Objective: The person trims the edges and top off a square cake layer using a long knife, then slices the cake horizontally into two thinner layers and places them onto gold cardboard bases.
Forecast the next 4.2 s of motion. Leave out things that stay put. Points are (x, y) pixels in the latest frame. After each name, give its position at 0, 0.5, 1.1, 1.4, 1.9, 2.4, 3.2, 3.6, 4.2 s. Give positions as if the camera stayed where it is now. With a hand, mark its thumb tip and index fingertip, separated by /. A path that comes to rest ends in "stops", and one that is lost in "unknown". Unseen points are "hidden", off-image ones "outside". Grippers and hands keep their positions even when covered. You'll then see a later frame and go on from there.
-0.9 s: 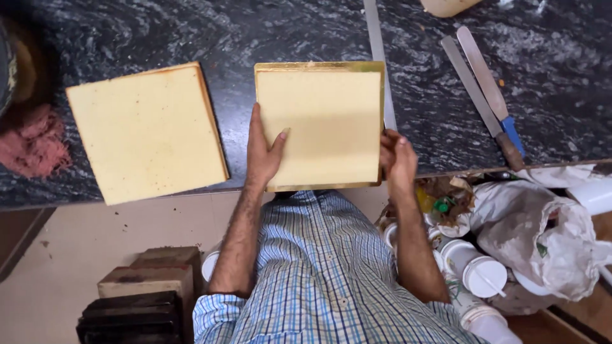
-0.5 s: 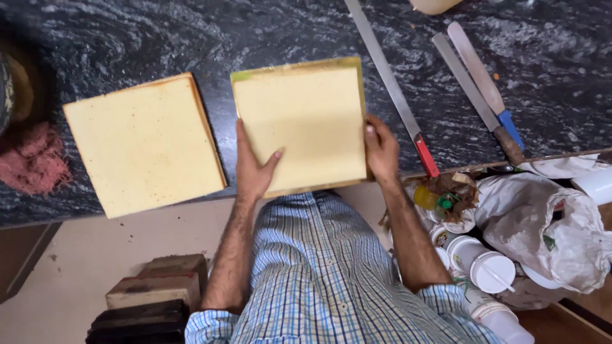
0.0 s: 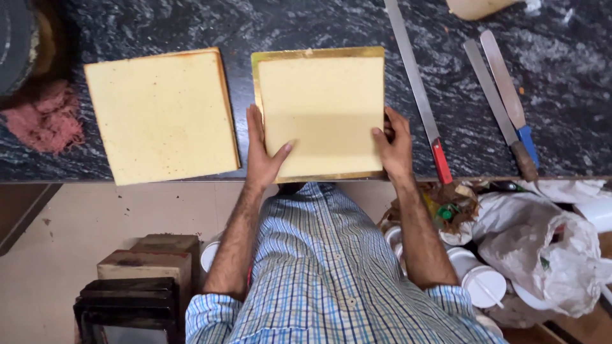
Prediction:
long red-handled knife: (417, 84) (417, 84) (417, 84) (417, 84) (417, 84) (403, 86) (451, 91) (414, 128) hidden
wooden-handled knife: (500, 110) (500, 110) (500, 110) (500, 110) (500, 110) (489, 120) (491, 118) hidden hidden
blue-handled palette knife: (510, 97) (510, 97) (510, 97) (510, 97) (510, 97) (481, 106) (425, 94) (425, 94) hidden
left hand: (292, 144)/(250, 108) (286, 145)/(250, 117) (317, 143)/(306, 117) (328, 132)/(310, 104) (508, 207)/(500, 158) (454, 180)/(431, 166) (478, 177)/(466, 170) (439, 216)/(422, 154) (277, 251)/(257, 249)
right hand: (376, 131)/(385, 109) (370, 134)/(389, 104) (324, 141)/(341, 111) (333, 127)/(343, 101) (507, 176)/(490, 142) (518, 177)/(533, 153) (493, 225)/(502, 213) (477, 196)/(452, 133) (237, 189)/(207, 159)

